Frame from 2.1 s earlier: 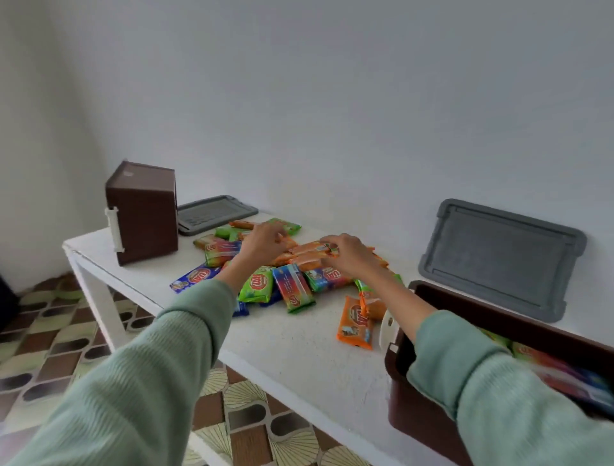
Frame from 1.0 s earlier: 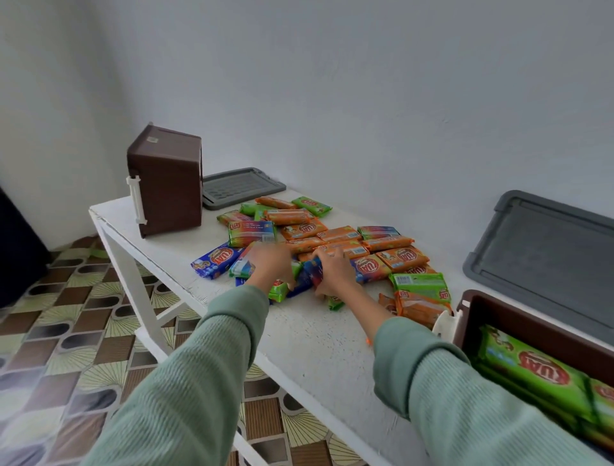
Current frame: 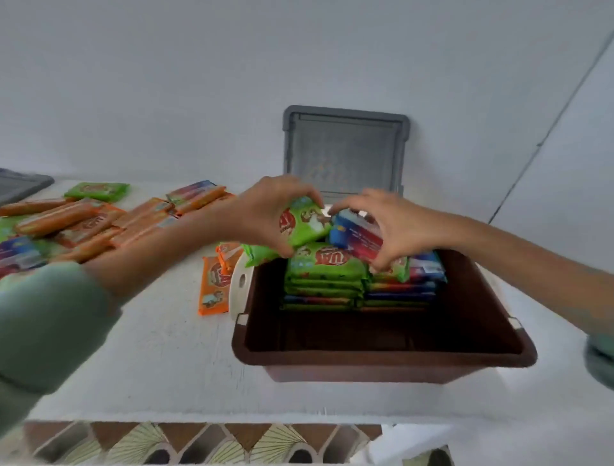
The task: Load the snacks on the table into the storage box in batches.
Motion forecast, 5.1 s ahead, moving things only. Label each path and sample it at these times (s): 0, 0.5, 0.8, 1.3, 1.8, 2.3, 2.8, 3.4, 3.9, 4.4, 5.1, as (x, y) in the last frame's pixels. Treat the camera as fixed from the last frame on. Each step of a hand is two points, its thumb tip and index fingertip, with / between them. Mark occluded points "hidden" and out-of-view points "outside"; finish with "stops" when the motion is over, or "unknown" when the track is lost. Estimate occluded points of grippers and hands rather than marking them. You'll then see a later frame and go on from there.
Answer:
green snack pack: (293, 228) (346, 327) (320, 331) (332, 334) (315, 332) stops
rainbow snack pack: (365, 240) (394, 310) (381, 328) (376, 332) (391, 322) (391, 322) (391, 322) (391, 322) (391, 322) (391, 322) hidden
orange snack pack: (144, 229) (144, 229) (144, 229) (144, 229) (144, 229) (144, 229) (154, 226) (159, 225) (160, 221) (210, 146) (338, 313)
rainbow snack pack: (180, 239) (180, 239) (180, 239) (180, 239) (180, 239) (180, 239) (176, 240) (176, 240) (176, 243) (239, 175) (414, 307)
left hand: (299, 254)/(322, 211) (325, 343)/(372, 288) (344, 320)/(347, 321) (335, 306)/(325, 321) (361, 262)/(362, 264) (205, 179)/(201, 165) (158, 230)/(142, 212) (159, 230)/(151, 223) (165, 224)/(161, 205) (229, 160)/(225, 119) (349, 336)/(388, 294)
right hand: (363, 272)/(327, 208) (396, 308)/(373, 295) (380, 323)/(374, 330) (376, 319)/(374, 331) (357, 279)/(347, 279) (220, 179)/(201, 165) (194, 249)/(172, 226) (189, 252)/(171, 231) (196, 251)/(158, 232) (248, 208)/(221, 158) (403, 332)/(382, 279)

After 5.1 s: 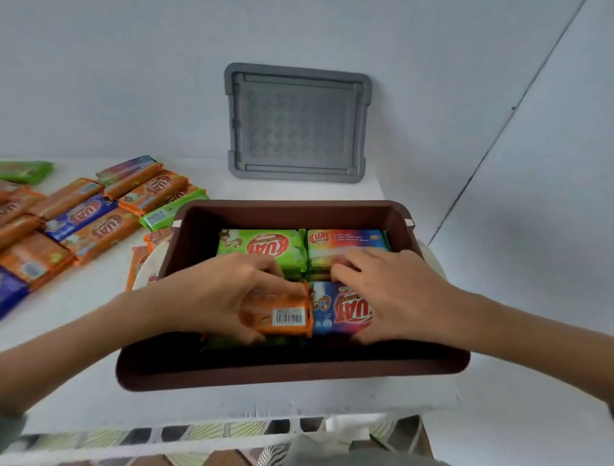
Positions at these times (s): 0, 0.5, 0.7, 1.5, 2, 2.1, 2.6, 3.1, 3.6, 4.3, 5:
orange snack pack: (273, 309) (274, 326) (277, 326) (269, 316) (269, 316) (269, 316) (269, 316) (269, 316) (269, 316) (269, 316) hidden
rainbow snack pack: (345, 307) (326, 321) (322, 320) (331, 323) (331, 323) (331, 323) (331, 323) (331, 323) (331, 323) (331, 323) hidden
orange snack pack: (132, 180) (132, 180) (132, 180) (132, 180) (132, 180) (132, 180) (141, 178) (144, 176) (141, 148) (243, 237) (273, 318)
orange snack pack: (153, 191) (153, 191) (153, 191) (153, 191) (153, 191) (153, 191) (150, 198) (163, 197) (186, 147) (334, 276) (330, 315)
left hand: (272, 343)/(320, 291) (250, 361)/(286, 306) (272, 338)/(305, 290) (241, 242)/(250, 227) (97, 151)/(96, 139) (108, 158)/(102, 149) (139, 176)/(138, 171) (142, 182)/(138, 178) (150, 159)/(137, 132) (252, 269)/(267, 210) (237, 363)/(272, 293)
right hand: (334, 335)/(317, 274) (332, 339)/(306, 285) (334, 331)/(306, 291) (262, 246)/(241, 214) (128, 161)/(108, 130) (130, 170)/(115, 144) (157, 210)/(136, 182) (171, 207)/(147, 187) (185, 167)/(170, 133) (324, 314)/(298, 244) (318, 335)/(299, 276)

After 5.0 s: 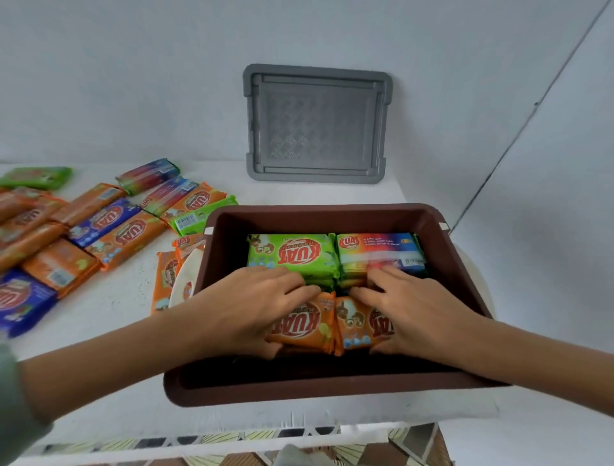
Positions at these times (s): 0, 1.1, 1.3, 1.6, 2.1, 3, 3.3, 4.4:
orange snack pack: (365, 322) (378, 315) (378, 315) (378, 315) (378, 315) (378, 315) (378, 315) hidden
orange snack pack: (32, 244) (32, 244) (32, 244) (32, 244) (33, 237) (30, 207) (96, 149) (307, 318)
orange snack pack: (128, 238) (128, 238) (128, 238) (128, 238) (119, 239) (97, 217) (168, 159) (371, 317)
left hand: (274, 372)/(304, 300) (316, 318)/(321, 271) (250, 237)/(256, 213) (71, 172)/(70, 153) (41, 240)/(12, 222) (57, 221)/(30, 197) (123, 177)/(107, 134) (287, 368)/(301, 304)
right hand: (354, 343)/(331, 282) (328, 314)/(304, 261) (270, 244)/(248, 196) (124, 195)/(91, 149) (99, 258)/(74, 220) (121, 235)/(66, 199) (174, 190)/(127, 133) (368, 333)/(331, 274)

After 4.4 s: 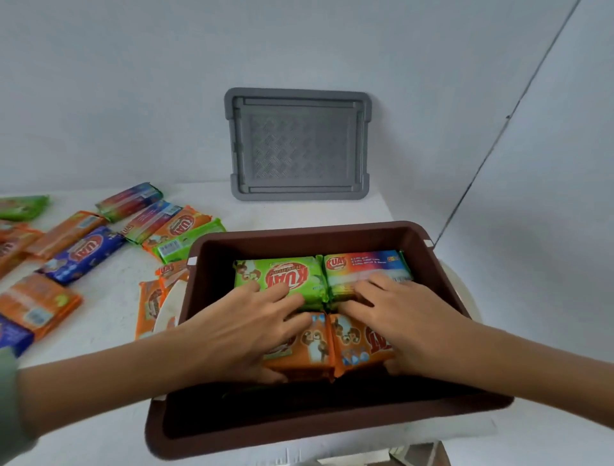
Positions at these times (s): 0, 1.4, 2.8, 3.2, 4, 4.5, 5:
orange snack pack: (297, 346) (279, 363) stops
orange snack pack: (363, 341) (373, 355) stops
rainbow snack pack: hidden hidden outside outside outside (100, 205) (298, 302)
blue snack pack: (11, 336) (11, 336) outside (25, 356) (36, 341) (170, 205) (382, 293)
left hand: (278, 400)/(291, 330) (327, 317)/(315, 310) outside outside outside (115, 219)/(99, 163) (301, 345)/(342, 274)
right hand: (360, 357)/(320, 297) (333, 345)/(302, 302) outside outside outside (136, 234)/(73, 178) (381, 326)/(331, 275)

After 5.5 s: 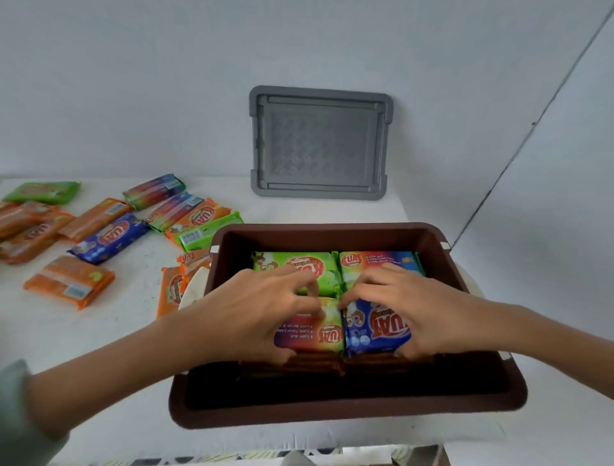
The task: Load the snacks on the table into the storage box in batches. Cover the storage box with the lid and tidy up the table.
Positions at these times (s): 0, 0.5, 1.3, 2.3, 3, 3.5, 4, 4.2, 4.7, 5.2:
rainbow snack pack: (312, 327) (321, 326) hidden hidden (299, 319) hidden hidden hidden hidden hidden
blue snack pack: (376, 327) (383, 325) hidden hidden (394, 319) hidden hidden hidden hidden hidden
gray plastic lid: (320, 143) (320, 143) (320, 143) (328, 99) (338, 219) (350, 302) (344, 300) stops
left hand: (302, 372)/(322, 326) (331, 346)/(353, 296) (318, 126)/(289, 79) (295, 124)/(246, 60) (288, 230)/(219, 163) (302, 293)/(240, 244) (224, 277)/(237, 250) (238, 275)/(237, 250) (242, 276)/(234, 247) (245, 275)/(216, 227)
right hand: (377, 351)/(333, 298) (371, 354)/(336, 299) (338, 138)/(355, 92) (364, 113)/(402, 62) (396, 216)/(434, 153) (410, 299)/(436, 255) (438, 288)/(434, 256) (431, 288)/(434, 256) (454, 302)/(431, 269) (422, 300)/(437, 246)

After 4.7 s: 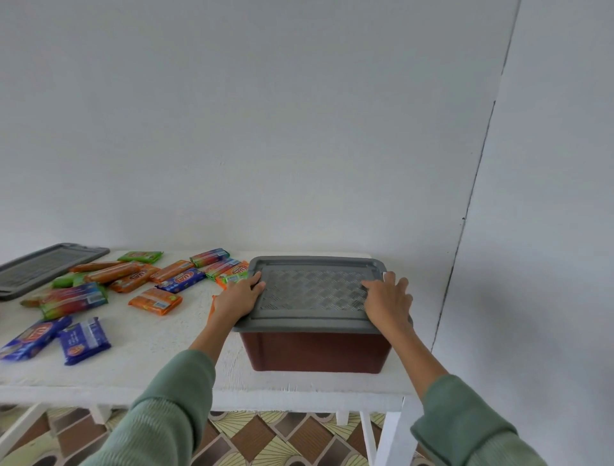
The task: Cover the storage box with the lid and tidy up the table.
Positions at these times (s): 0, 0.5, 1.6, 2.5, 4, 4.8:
gray plastic lid: (317, 291) (316, 292) (318, 291) (321, 293) (317, 240) (317, 233)
brown storage box: (317, 348) (317, 348) (317, 348) (322, 358) (329, 308) (326, 300)
left hand: (262, 280)/(258, 270) (264, 281)/(250, 256) (286, 285)/(266, 261) (285, 283)/(269, 266) (301, 230)/(287, 220) (301, 222)/(289, 213)
right hand: (376, 289)/(367, 277) (360, 290)/(369, 264) (354, 291)/(364, 269) (356, 284)/(369, 270) (333, 227)/(340, 221) (332, 221)/(338, 214)

